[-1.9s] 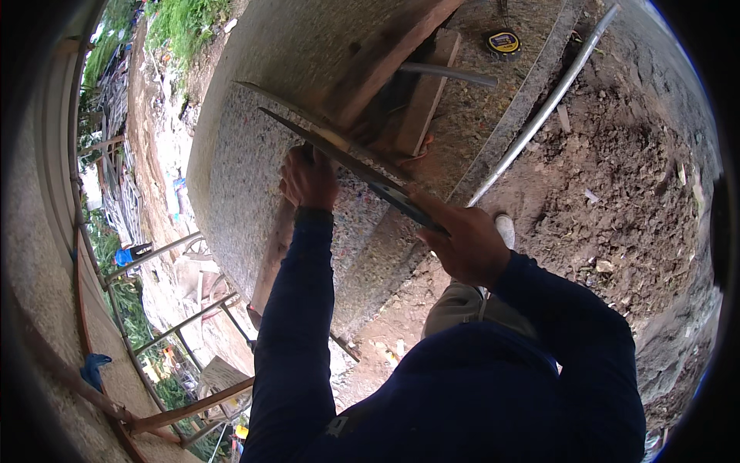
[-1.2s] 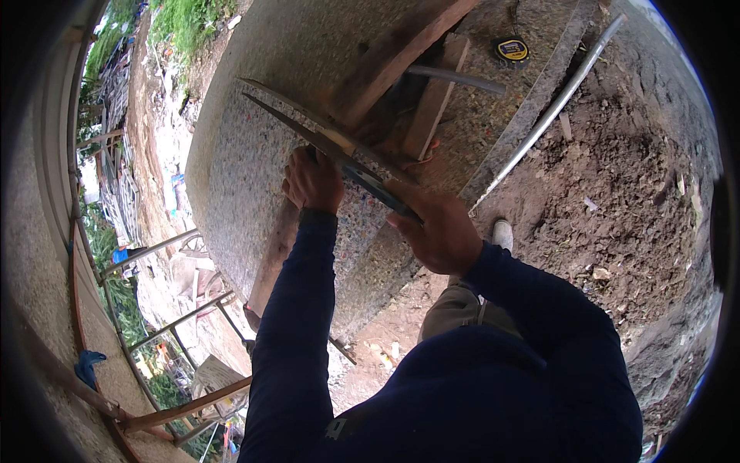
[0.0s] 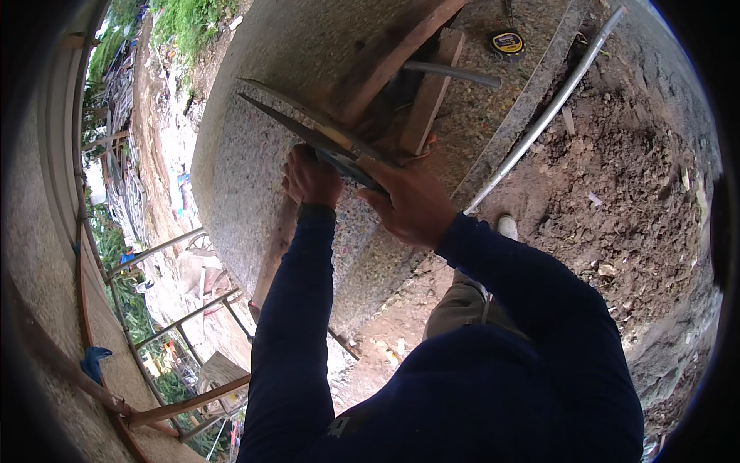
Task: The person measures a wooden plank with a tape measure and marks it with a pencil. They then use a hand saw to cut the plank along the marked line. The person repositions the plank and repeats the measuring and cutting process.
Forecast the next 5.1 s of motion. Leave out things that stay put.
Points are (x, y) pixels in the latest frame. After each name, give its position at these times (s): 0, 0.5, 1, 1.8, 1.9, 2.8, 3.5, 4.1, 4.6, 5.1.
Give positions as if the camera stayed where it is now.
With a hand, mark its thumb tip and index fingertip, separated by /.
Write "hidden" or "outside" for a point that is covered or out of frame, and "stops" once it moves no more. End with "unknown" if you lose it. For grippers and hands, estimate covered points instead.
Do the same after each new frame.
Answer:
hand saw with blue handle: (318, 142) (339, 152) (384, 187) (353, 164) (373, 183) (345, 162) (327, 150) (358, 174) (395, 195) (345, 156)
left hand: (323, 145)/(310, 153) (325, 142)/(313, 153) (321, 144)/(313, 153) (323, 143)/(313, 152) (322, 144)/(313, 154) (322, 144)/(311, 152) (319, 147)/(310, 157) (303, 133)/(297, 145) (333, 151)/(325, 151) (328, 156)/(322, 149)
right hand: (367, 201)/(363, 168) (386, 211)/(384, 177) (444, 253)/(438, 215) (405, 230)/(402, 193) (428, 254)/(425, 214) (398, 236)/(397, 196) (383, 218)/(379, 181) (417, 250)/(414, 210) (448, 278)/(448, 237) (400, 224)/(398, 188)

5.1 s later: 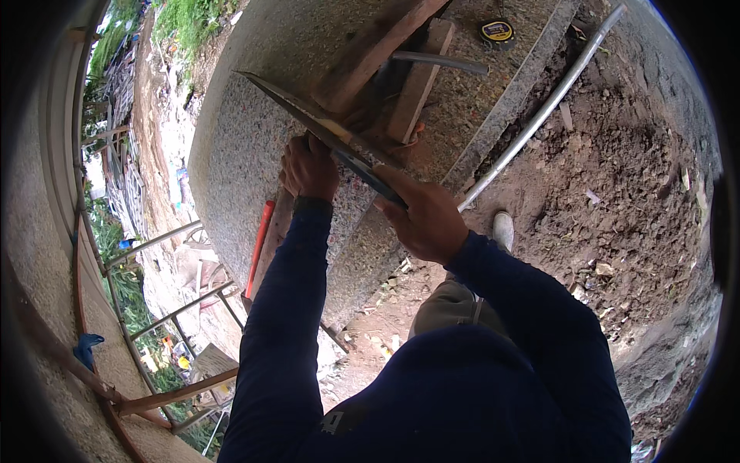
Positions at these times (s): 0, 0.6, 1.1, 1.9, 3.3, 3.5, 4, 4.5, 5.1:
hand saw with blue handle: (331, 141) (328, 133) (356, 158) (333, 133) (366, 142) (403, 115) (405, 68) (362, 84) (316, 106)
thick wooden plank: (280, 222) (280, 221) (282, 221) (279, 219) (285, 230) (287, 230) (281, 243) (280, 244) (295, 234)
left hand: (318, 145)/(313, 138) (319, 138)/(309, 139) (320, 144)/(310, 141) (322, 140)/(312, 136) (322, 136)/(317, 140) (324, 132)/(316, 135) (324, 184)/(296, 171) (299, 265)/(271, 252) (309, 265)/(281, 245)
right hand: (385, 209)/(383, 174) (374, 205)/(375, 170) (408, 237)/(406, 198) (379, 199)/(379, 166) (431, 188)/(429, 165) (468, 182)/(470, 150) (484, 117)/(484, 88) (401, 20)/(390, 6) (319, 206)/(295, 178)

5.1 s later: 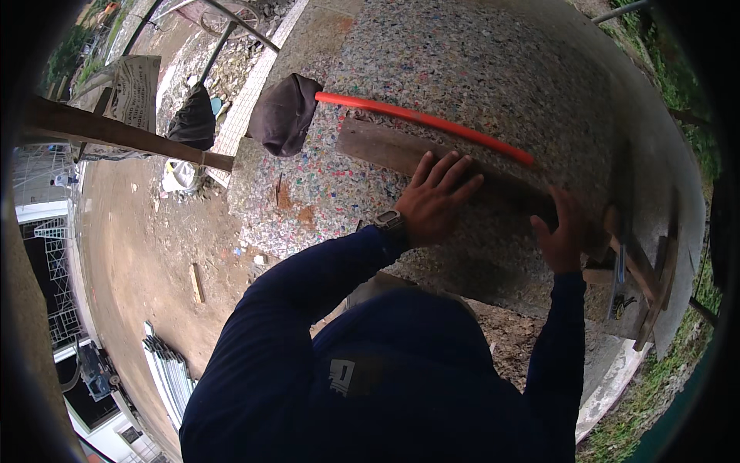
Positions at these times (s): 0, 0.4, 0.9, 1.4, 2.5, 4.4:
thick wooden plank: (488, 185) (487, 184) (473, 177) (475, 176) (442, 217) (649, 272)
orange plastic pipe: (430, 120) (430, 120) (431, 113) (299, 104) (275, 159) (275, 159)
large speckled board: (474, 122) (474, 122) (474, 122) (474, 122) (474, 122) (549, 37)
left hand: (456, 213)/(480, 176) (423, 132)/(429, 107) (334, 111)/(335, 101) (284, 176)/(276, 164) (391, 257)/(395, 246) outside/(534, 15)
right hand: (531, 219)/(553, 186) (533, 229)/(553, 188) (537, 231)/(553, 190) (538, 226)/(555, 188) (516, 301)/(536, 258) (566, 347)/(588, 332)

